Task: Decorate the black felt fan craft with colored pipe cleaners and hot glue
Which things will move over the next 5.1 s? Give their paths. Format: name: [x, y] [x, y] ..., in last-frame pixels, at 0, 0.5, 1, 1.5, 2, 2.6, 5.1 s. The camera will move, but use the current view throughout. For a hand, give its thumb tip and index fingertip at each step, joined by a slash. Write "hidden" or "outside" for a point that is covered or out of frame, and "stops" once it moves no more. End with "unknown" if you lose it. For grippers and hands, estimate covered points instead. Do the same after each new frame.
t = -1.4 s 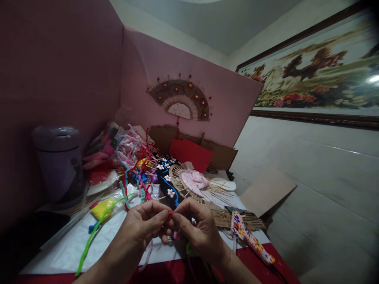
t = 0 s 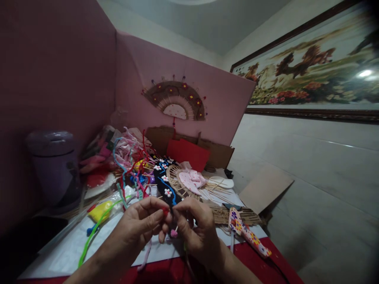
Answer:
small red pipe cleaner ball: [165, 211] [166, 208] [166, 209] [165, 209] [165, 210] [170, 226] [169, 232]
floral hot glue gun: [244, 231] [244, 231] [241, 225] [244, 216] [275, 207] [218, 259] hidden
left hand: [168, 211]/[168, 211] [169, 210]/[164, 206] [167, 211]/[164, 208] [168, 211]/[166, 209] [167, 213]/[165, 210] [170, 225]/[168, 224] [171, 230]/[168, 230]
right hand: [176, 215]/[173, 219] [250, 205]/[246, 207] [245, 235]/[243, 226] [243, 219]/[246, 224] [258, 208]/[257, 214] [207, 283]/[188, 238] unknown

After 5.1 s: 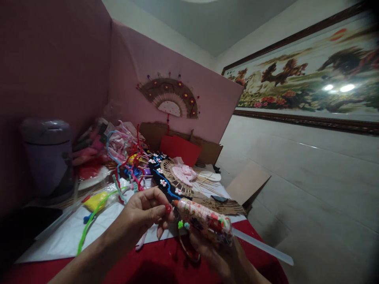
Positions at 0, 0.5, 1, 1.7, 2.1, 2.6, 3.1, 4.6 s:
small red pipe cleaner ball: [168, 209] [168, 207] [167, 207] [165, 203] [151, 188] [157, 205] [159, 205] [161, 204]
floral hot glue gun: hidden hidden [232, 194] [226, 210] [234, 211] stops
left hand: [170, 207]/[167, 209] [170, 206]/[167, 208] [170, 204]/[167, 207] [167, 201]/[164, 203] [154, 187]/[150, 187] [155, 205]/[158, 206] [157, 207]/[158, 207] [163, 205]/[160, 209]

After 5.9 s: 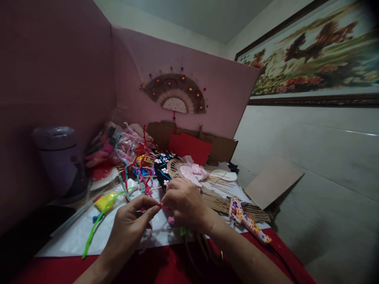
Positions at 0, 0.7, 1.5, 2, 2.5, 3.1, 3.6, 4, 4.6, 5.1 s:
purple flask lid: [54, 136] [51, 138] [115, 139] [114, 162] [117, 157] [59, 137] [60, 137] [53, 138] stops
left hand: [160, 205]/[157, 208] [73, 149]/[24, 137] [120, 148]/[112, 130] [119, 169]/[118, 162] [124, 163]/[115, 151] [78, 140]/[47, 123] [94, 146]/[84, 134] [153, 195]/[155, 197] [159, 206]/[160, 203] [159, 204]/[156, 204]
right hand: [166, 205]/[163, 204] [183, 175]/[182, 187] [186, 174]/[184, 188] [186, 174]/[187, 188] [187, 174]/[188, 188] [185, 175]/[187, 189] [189, 172]/[191, 186] [194, 172]/[189, 179] [190, 174]/[189, 185] [190, 174]/[189, 184]

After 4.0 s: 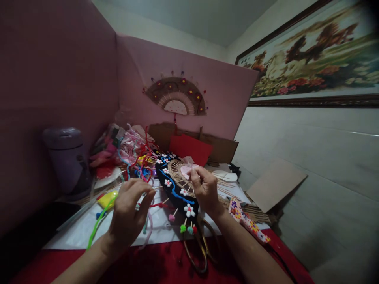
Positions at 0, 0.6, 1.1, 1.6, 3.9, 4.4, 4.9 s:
left hand: [153, 191]/[155, 194] [159, 202]/[160, 199] [159, 201]/[156, 200] [159, 207]/[153, 203] [198, 245]/[191, 236] unknown
right hand: [193, 171]/[188, 177] [189, 172]/[188, 183] [189, 172]/[188, 182] [190, 172]/[189, 182] [190, 172]/[191, 184] [190, 173]/[191, 183] [196, 174]/[176, 177]

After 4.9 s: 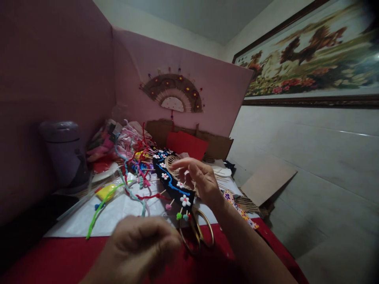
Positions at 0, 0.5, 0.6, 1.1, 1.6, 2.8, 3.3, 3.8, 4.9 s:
mint green pipe cleaner: [133, 196] [133, 196] [133, 196] [133, 196] [133, 196] hidden [112, 194] [114, 216] [165, 177]
left hand: [179, 236]/[180, 261] [158, 208]/[157, 226] [168, 243]/[160, 268] [166, 255]/[165, 271] [168, 266]/outside unknown
right hand: [190, 164]/[172, 168] [160, 210]/[161, 221] [145, 244]/[146, 227] [161, 251]/[163, 257] [167, 275]/[163, 277] [213, 174]/[209, 174] [200, 153]/[198, 158] [187, 180]/[182, 181] [189, 176]/[185, 179]

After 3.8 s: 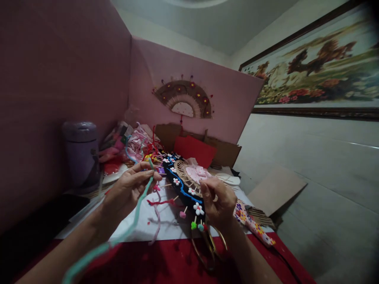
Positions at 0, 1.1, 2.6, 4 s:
mint green pipe cleaner: [134, 221] [182, 181] [179, 147] [238, 199]
left hand: [155, 174]/[151, 168] [157, 176]/[150, 177] [148, 172]/[151, 169] [181, 195]/[183, 196]
right hand: [204, 187]/[200, 187] [207, 183]/[201, 186] [198, 185]/[197, 174] [187, 196]/[185, 196]

